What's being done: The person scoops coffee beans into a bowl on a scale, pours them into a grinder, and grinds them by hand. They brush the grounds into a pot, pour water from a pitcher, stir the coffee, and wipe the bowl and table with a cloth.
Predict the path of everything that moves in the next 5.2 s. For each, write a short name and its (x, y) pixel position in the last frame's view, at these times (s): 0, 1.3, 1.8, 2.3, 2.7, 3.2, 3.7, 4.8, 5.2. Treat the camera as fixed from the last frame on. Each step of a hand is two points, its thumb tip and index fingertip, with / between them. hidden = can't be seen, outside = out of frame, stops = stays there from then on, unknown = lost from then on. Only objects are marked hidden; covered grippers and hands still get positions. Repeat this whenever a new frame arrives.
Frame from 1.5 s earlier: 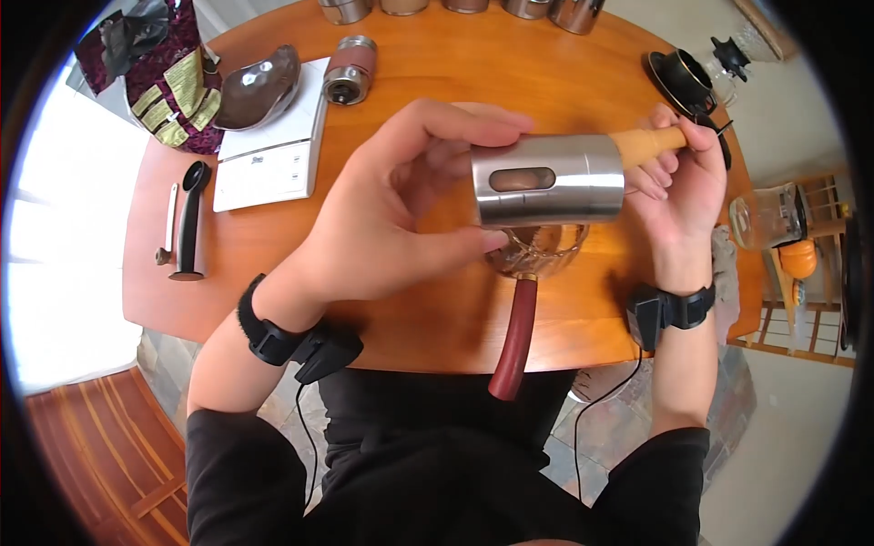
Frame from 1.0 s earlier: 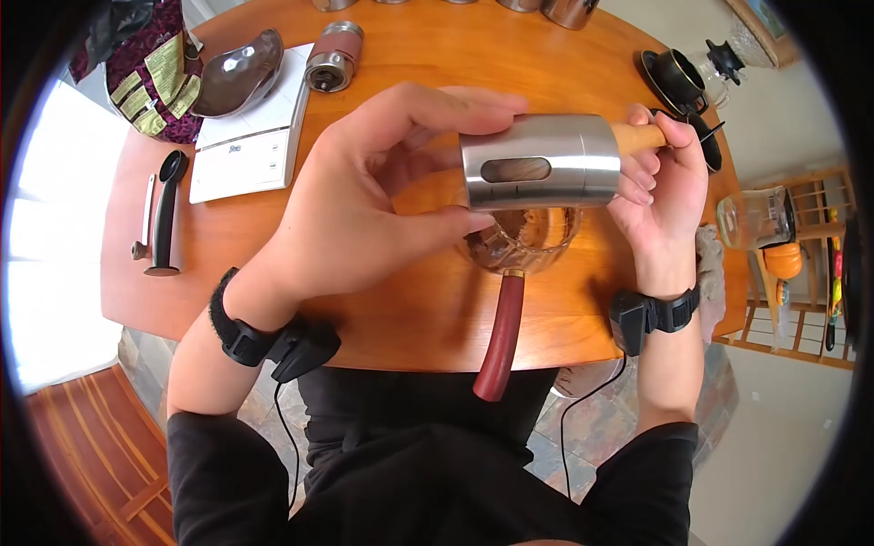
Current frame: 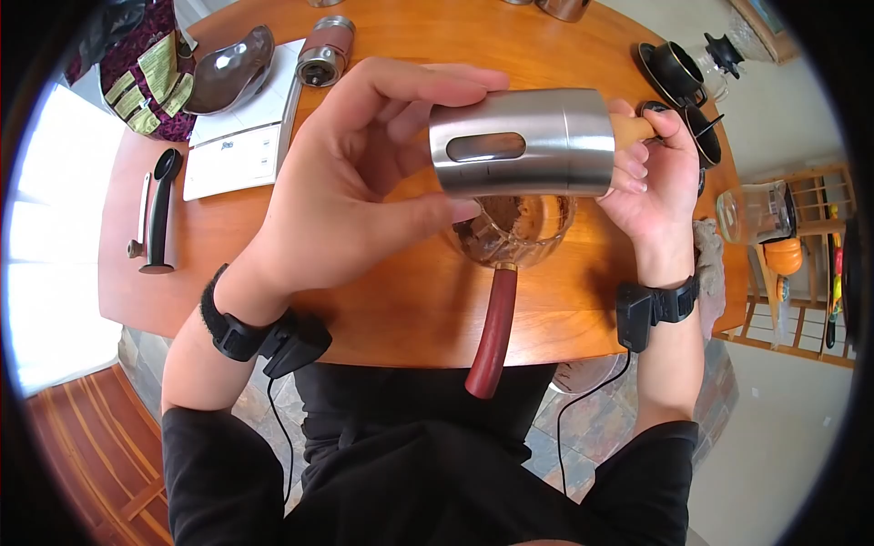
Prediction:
steel grinder catch cup: (522, 143) (536, 168) (524, 145) (518, 132) (527, 150) (521, 137) (516, 139) (500, 129) (534, 159)
wooden-handled brush: (621, 130) (626, 134) (628, 132) (622, 125) (620, 129) (612, 118) (606, 146) (606, 127) (620, 158)
left hand: (465, 218)/(470, 94) (465, 229)/(498, 130) (461, 215)/(475, 105) (457, 203)/(471, 92) (462, 217)/(478, 118) (465, 212)/(476, 85) (461, 195)/(470, 71) (447, 172)/(446, 70) (464, 198)/(484, 70)
right hand: (655, 108)/(639, 117) (638, 109)/(625, 125) (681, 115)/(654, 114) (680, 105)/(662, 113) (656, 106)/(631, 113) (687, 114)/(659, 106) (677, 135)/(647, 121) (684, 150)/(642, 106) (707, 145)/(675, 148)

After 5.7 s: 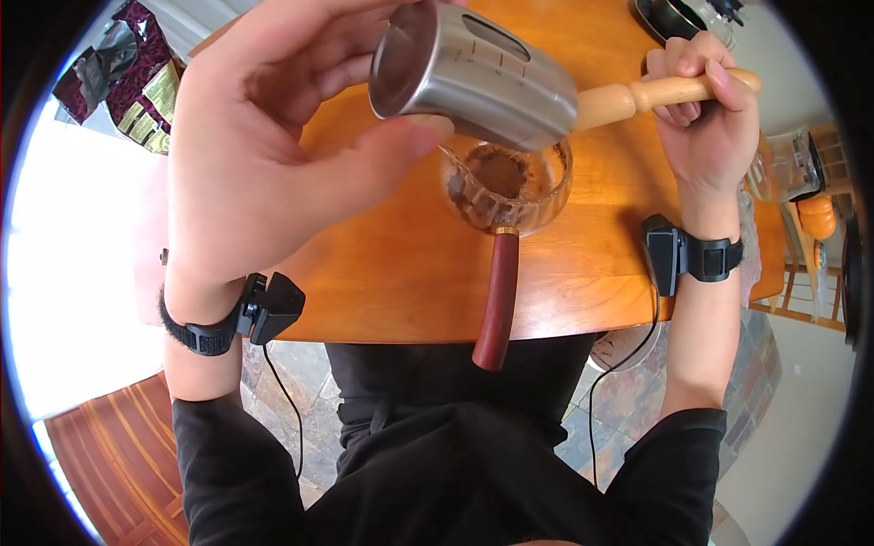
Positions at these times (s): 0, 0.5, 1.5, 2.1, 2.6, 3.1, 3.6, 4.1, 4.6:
steel grinder catch cup: (475, 76) (475, 94) (378, 107) (364, 202) (303, 108) (317, 97) (307, 95) stops
wooden-handled brush: (615, 102) (615, 73) (622, 104) (613, 105) (594, 107) (591, 102) (593, 100) outside outside
left hand: (414, 145)/outside (416, 127)/(425, 30) (307, 50)/(414, 29) (287, 202)/(380, 172) (319, 135)/(306, 51) (325, 123)/(293, 55) (407, 106)/(408, 121) (403, 77)/(394, 128) (416, 94)/(402, 127)
right hand: (719, 69)/(695, 82) (711, 56)/(685, 59) (696, 52)/(680, 68) (679, 52)/(666, 69) (663, 51)/(649, 68) (660, 49)/(646, 66) (670, 51)/(654, 65) unknown

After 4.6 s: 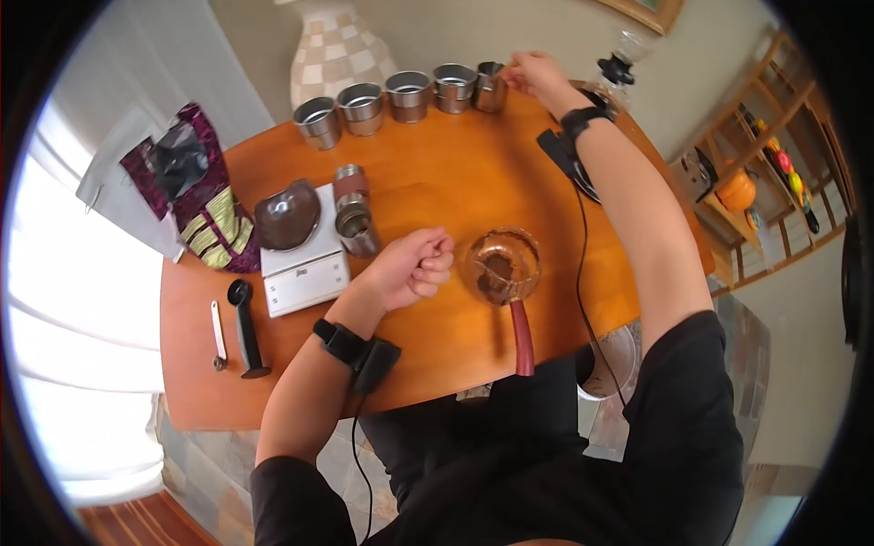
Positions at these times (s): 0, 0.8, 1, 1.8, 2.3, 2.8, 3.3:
glass water pitcher with black handle: (686, 180) (686, 180) (685, 184) (669, 140) (553, 143) (556, 189) (544, 192)
right hand: (511, 53)/(510, 57) (709, 198)/(700, 202) (681, 190)/(691, 188) (667, 166)/(671, 123) (512, 162)/(542, 103) (542, 215)/(543, 137) (533, 216)/(534, 140)

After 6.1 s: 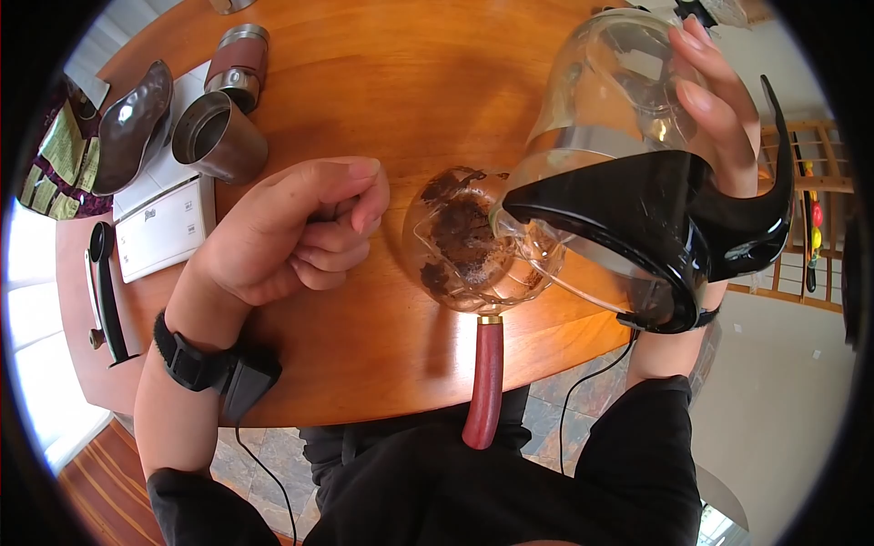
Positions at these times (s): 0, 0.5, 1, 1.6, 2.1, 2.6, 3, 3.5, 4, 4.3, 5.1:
glass water pitcher with black handle: (621, 171) (637, 163) (645, 153) (649, 152) (649, 154) (637, 148) (626, 153) (627, 152) (636, 142) (652, 96) (774, 223)
right hand: (639, 150)/(681, 79) (643, 121)/(672, 104) (670, 125)/(692, 102) (656, 172)/(696, 76) (679, 105)/(685, 82) (593, 193)/(651, 36) (587, 162)/(654, 54) (625, 130)/(684, 61) (598, 184)/(649, 50) (628, 197)/(642, 44) (776, 226)/(779, 214)

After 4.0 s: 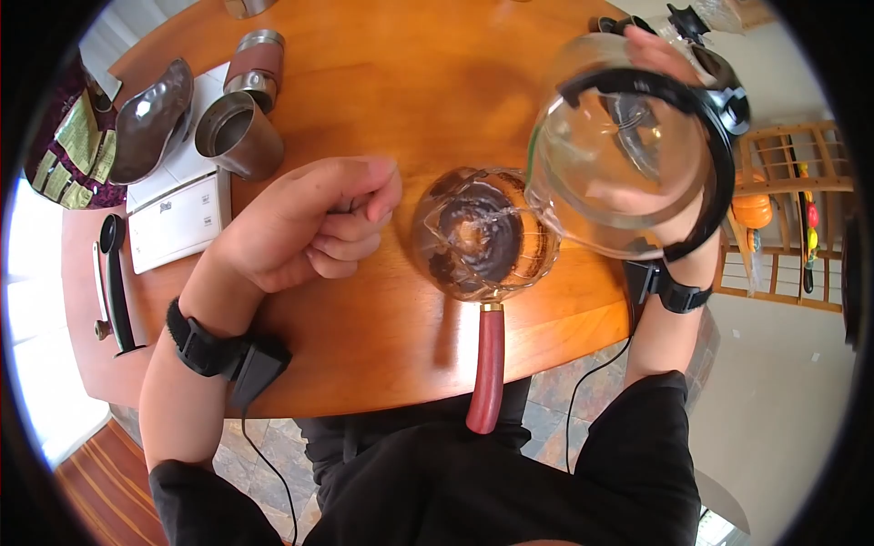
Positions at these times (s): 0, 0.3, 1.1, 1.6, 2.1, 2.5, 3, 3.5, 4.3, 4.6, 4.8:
glass pot with red wooden handle: (486, 235) (486, 235) (486, 235) (486, 235) (486, 235) (486, 235) (496, 234) (504, 267) (450, 339) (580, 251) (578, 301)
glass water pitcher with black handle: (624, 145) (638, 102) (766, 221) (742, 214) (736, 205) stops
left hand: (376, 161)/(360, 214) (389, 169)/(365, 217) (385, 170)/(365, 209) (390, 177)/(370, 218) (396, 171)/(374, 212) (397, 180)/(370, 220) (394, 169)/(366, 210) stops
right hand: (590, 183)/(635, 61) (617, 193)/(630, 55) (767, 225)/(771, 214) (738, 210)/(747, 211) (734, 227)/(736, 224) (578, 397)/(533, 365) (573, 337)/(537, 332) (589, 377)/(557, 348) (590, 407)/(535, 402) (661, 352)/(640, 331) (695, 344)/(654, 365)

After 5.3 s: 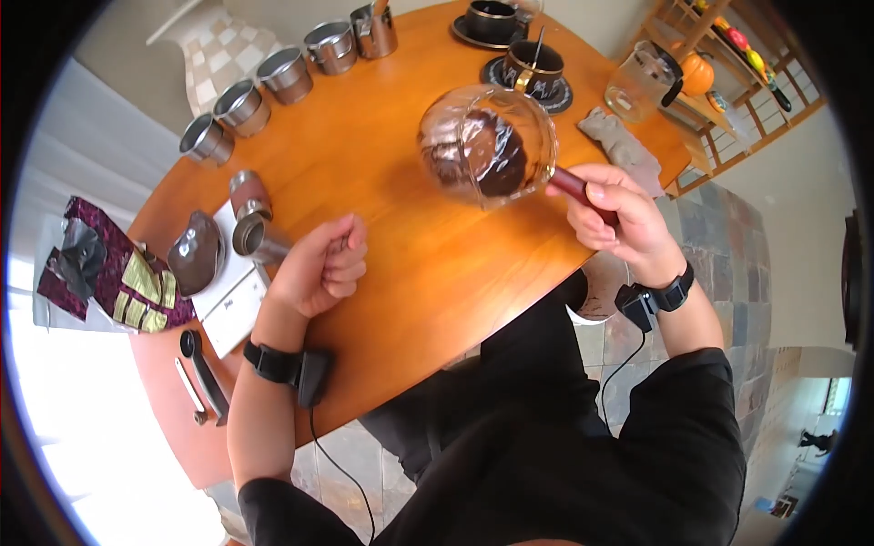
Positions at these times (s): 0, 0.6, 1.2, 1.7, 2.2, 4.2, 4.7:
glass pot with red wooden handle: (488, 145) (586, 28) (575, 15) (574, 2) outside outside (565, 11)
right hand: (592, 184)/(550, 189) (636, 72)/(616, 65) (617, 60)/(606, 52) (616, 52)/(607, 39) (620, 43)/(614, 26) (611, 56)/(606, 37) (605, 49)/(594, 44)

